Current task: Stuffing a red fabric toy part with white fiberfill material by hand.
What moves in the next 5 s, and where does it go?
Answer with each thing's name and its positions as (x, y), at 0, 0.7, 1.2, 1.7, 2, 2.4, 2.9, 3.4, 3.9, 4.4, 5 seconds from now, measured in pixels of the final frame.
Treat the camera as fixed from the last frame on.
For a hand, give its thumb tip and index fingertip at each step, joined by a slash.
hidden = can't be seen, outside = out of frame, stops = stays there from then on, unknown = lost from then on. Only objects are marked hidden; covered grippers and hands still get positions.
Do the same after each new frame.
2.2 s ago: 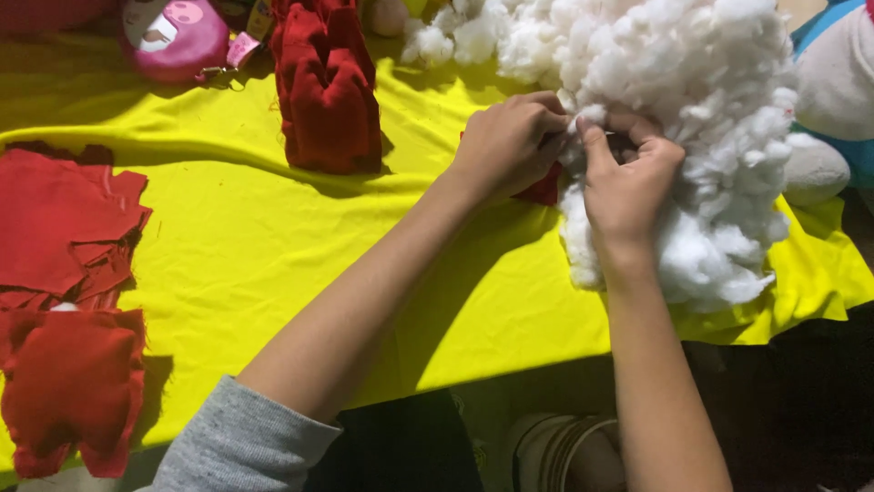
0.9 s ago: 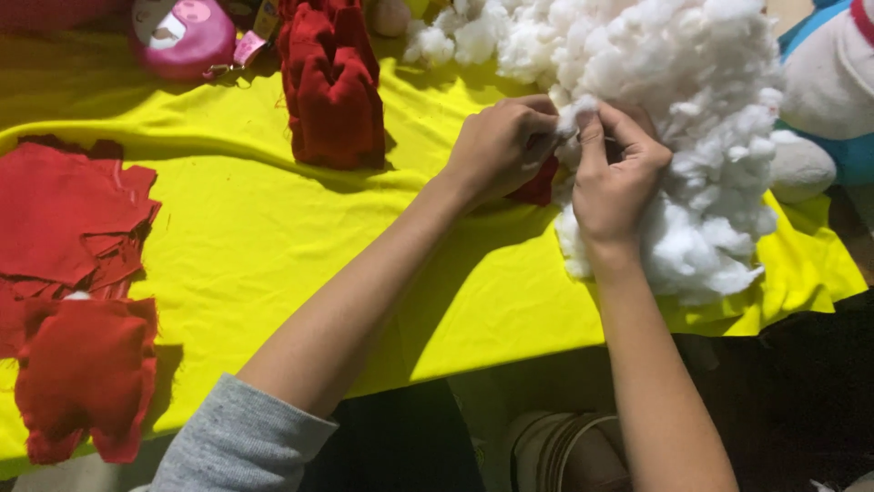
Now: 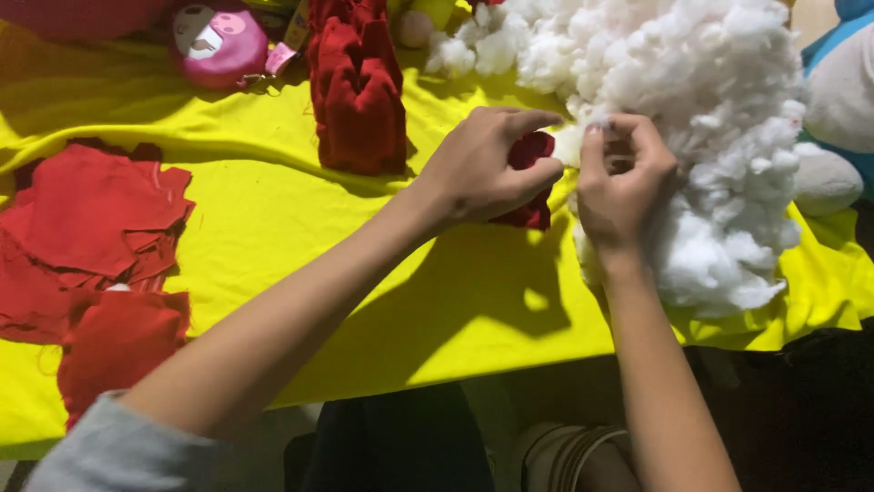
red fabric toy part: (526, 178) (393, 152) (391, 155) (396, 168) (391, 169) (386, 192) (392, 174) (382, 174) (403, 165) (372, 142) (352, 147)
small white fiberfill tuft: (597, 126) (419, 122) (418, 144) hidden hidden hidden hidden hidden hidden hidden hidden
left hand: (558, 162)/(561, 126) (403, 102)/(404, 101) (402, 110)/(403, 114) (415, 131)/(417, 136) (403, 117)/(405, 129) (404, 134)/(417, 151) (398, 118)/(415, 124) (395, 119)/(415, 130) (413, 138)/(427, 135) (364, 117)/(363, 100) (358, 115)/(346, 111)
right hand: (596, 125)/(594, 124) (420, 121)/(424, 117) (422, 145)/(418, 138) (419, 148)/(432, 156) (418, 148)/(413, 160) (413, 193)/(417, 212) (419, 154)/(419, 154) (402, 183)/(387, 189) (437, 138)/(423, 113) (388, 178)/(405, 102) (376, 183)/(396, 130)

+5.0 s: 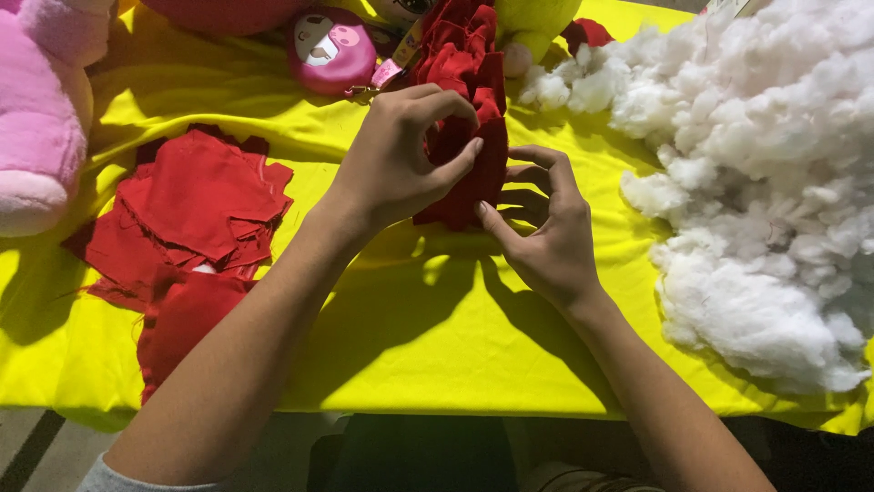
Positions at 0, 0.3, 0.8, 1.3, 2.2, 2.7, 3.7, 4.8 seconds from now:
red fabric toy part: (464, 171) (459, 173) (461, 174) (468, 171) (488, 152) (484, 190) (654, 183) (660, 176)
left hand: (479, 141)/(470, 137) (474, 125)/(458, 125) (489, 119)/(452, 130) (474, 117)/(464, 124) (496, 135)/(476, 120) (487, 237)/(517, 176) (657, 206)/(673, 167) (697, 209)/(689, 138)
right hand: (478, 208)/(508, 159) (483, 200)/(514, 157) (482, 200)/(514, 154) (496, 195)/(521, 157) (497, 196)/(510, 177) (515, 181)/(533, 152) (687, 174)/(685, 166) (741, 154)/(750, 149)

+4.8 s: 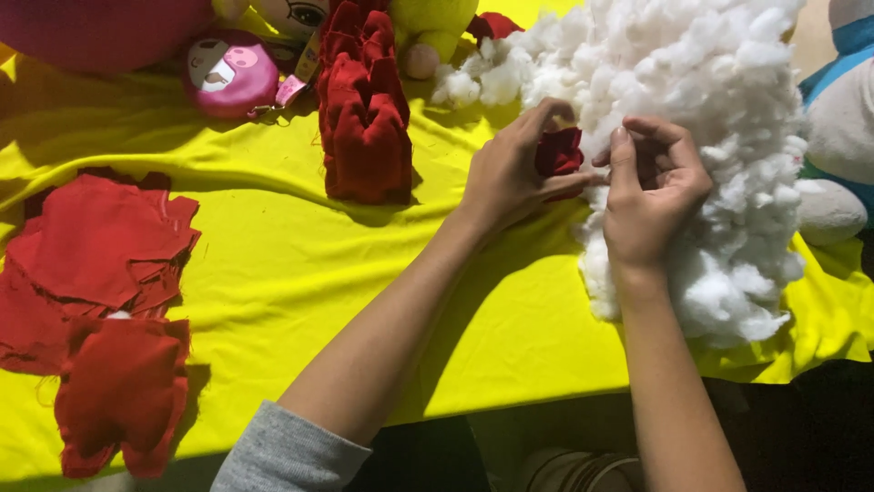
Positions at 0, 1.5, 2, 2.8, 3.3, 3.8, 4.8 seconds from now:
red fabric toy part: (559, 156) (528, 160) (543, 151) (496, 239) (537, 220) stops
left hand: (596, 183)/(577, 116) (555, 119)/(552, 138) (558, 85)/(557, 112) (537, 181)/(521, 191) (575, 184)/(579, 166) (574, 183)/(579, 153) (580, 186)/(577, 155)
right hand: (622, 126)/(628, 120) (528, 181)/(526, 180) (535, 169)/(547, 147) (590, 160)/(600, 135) (593, 164)/(607, 145) (592, 171)/(604, 161) (617, 169)/(596, 148)

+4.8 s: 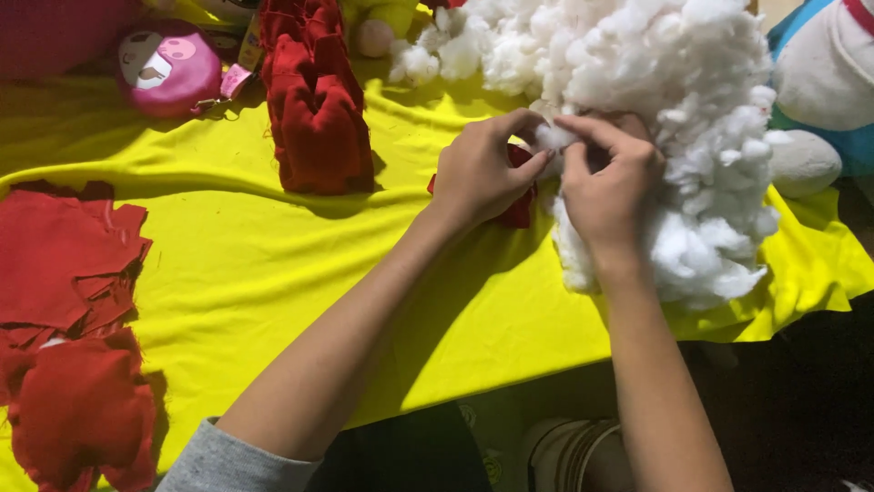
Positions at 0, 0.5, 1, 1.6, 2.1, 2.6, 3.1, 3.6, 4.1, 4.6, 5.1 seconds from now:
red fabric toy part: (505, 198) (507, 199) (506, 203) (478, 175) (260, 160) (264, 186) (277, 181) (275, 188) (288, 181) (287, 189) (279, 176)
small white fiberfill tuft: (552, 137) (555, 132) (597, 116) (464, 115) (334, 113) (311, 170) (306, 177) (319, 186) (321, 180) hidden hidden
left hand: (547, 157)/(543, 125) (546, 158)/(543, 145) (542, 162)/(554, 147) (504, 92)/(486, 133) (250, 80)/(237, 98) (286, 140)/(292, 136) (282, 132)/(295, 137) (291, 136)/(298, 137) (298, 125)/(305, 125) (303, 133)/(309, 130) (277, 102)/(276, 120)
right hand: (583, 136)/(559, 116) (565, 138)/(561, 126) (592, 113)/(576, 114) (578, 124)/(561, 102) (339, 116)/(350, 108) (311, 165)/(315, 150) (314, 175)/(307, 179) (337, 187)/(313, 186) (325, 165)/(318, 162) (297, 211)/(312, 216) (304, 187)/(311, 168)

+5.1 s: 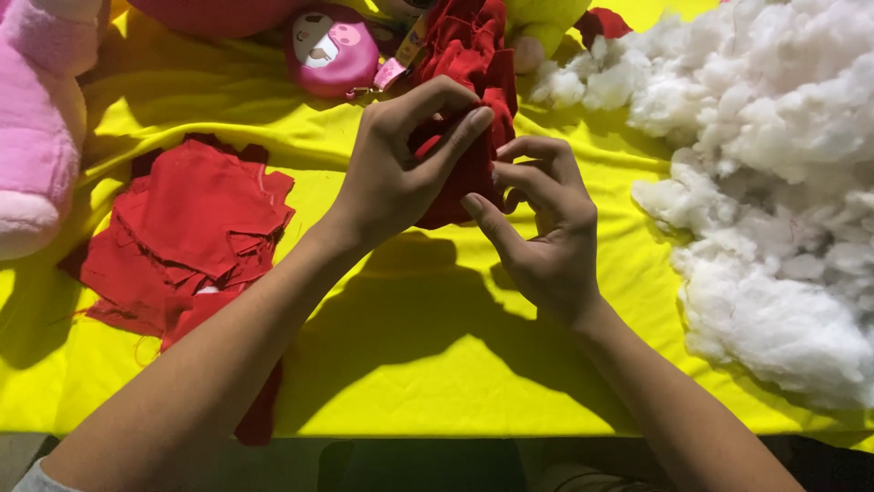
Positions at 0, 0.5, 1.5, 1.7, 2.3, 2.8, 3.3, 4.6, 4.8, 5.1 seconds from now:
red fabric toy part: (457, 182) (468, 197) (456, 211) (458, 213) (596, 250) (646, 223) (655, 229) (663, 232) (667, 231) (675, 237)
white fiberfill clump: hidden hidden hidden hidden hidden (709, 178) (720, 177) (732, 170) (731, 179) (737, 176)
left hand: (489, 115)/(477, 130) (513, 153)/(502, 158) (501, 150)/(500, 173) (503, 157)/(512, 162) (663, 204)/(624, 213) (701, 186)/(700, 167) (710, 182)/(701, 172) (702, 198)/(718, 142) (689, 191)/(728, 165) (710, 187)/(714, 196)
right hand: (472, 197)/(483, 179) (466, 215)/(463, 219) (452, 225)/(478, 237) (448, 228)/(462, 234) (693, 194)/(713, 165) (710, 193)/(725, 166) (733, 182)/(737, 178) (738, 171)/(746, 168) (721, 175)/(742, 173) (745, 181)/(745, 185)

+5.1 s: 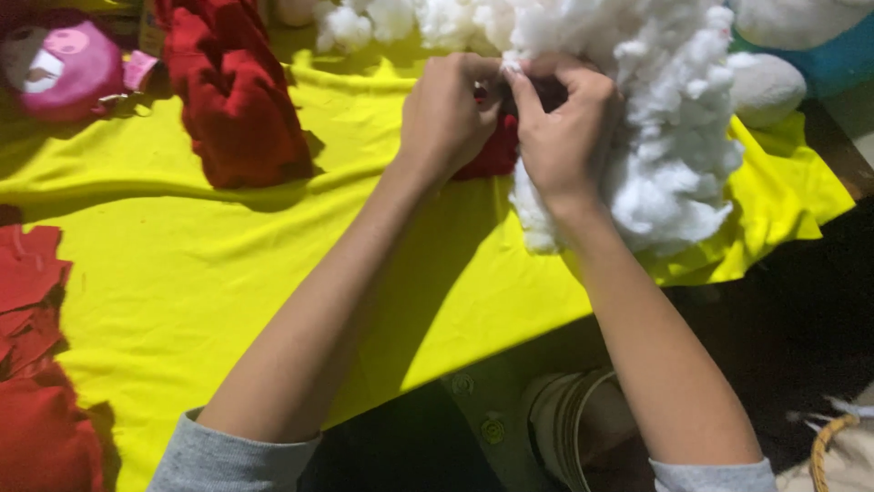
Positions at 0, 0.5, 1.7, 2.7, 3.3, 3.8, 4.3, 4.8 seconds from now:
red fabric toy part: (492, 145) (487, 144) (438, 140) (226, 209) (265, 214) (282, 239) (270, 230) (231, 226)
white fiberfill clump: (512, 64) (512, 67) (486, 59) (212, 101) (274, 121) (273, 146) (295, 143) (269, 150)
left hand: (500, 85)/(511, 92) (496, 84)/(495, 114) (440, 72)/(456, 38) (215, 123)/(215, 131) (268, 141)/(262, 127) (273, 166)/(263, 157) (280, 157)/(277, 144) (254, 158)/(253, 146)
right hand: (512, 67)/(514, 71) (518, 60)/(522, 68) (470, 45)/(476, 34) (212, 125)/(210, 113) (283, 150)/(254, 117) (286, 165)/(269, 140) (287, 148)/(274, 132) (295, 166)/(274, 127)

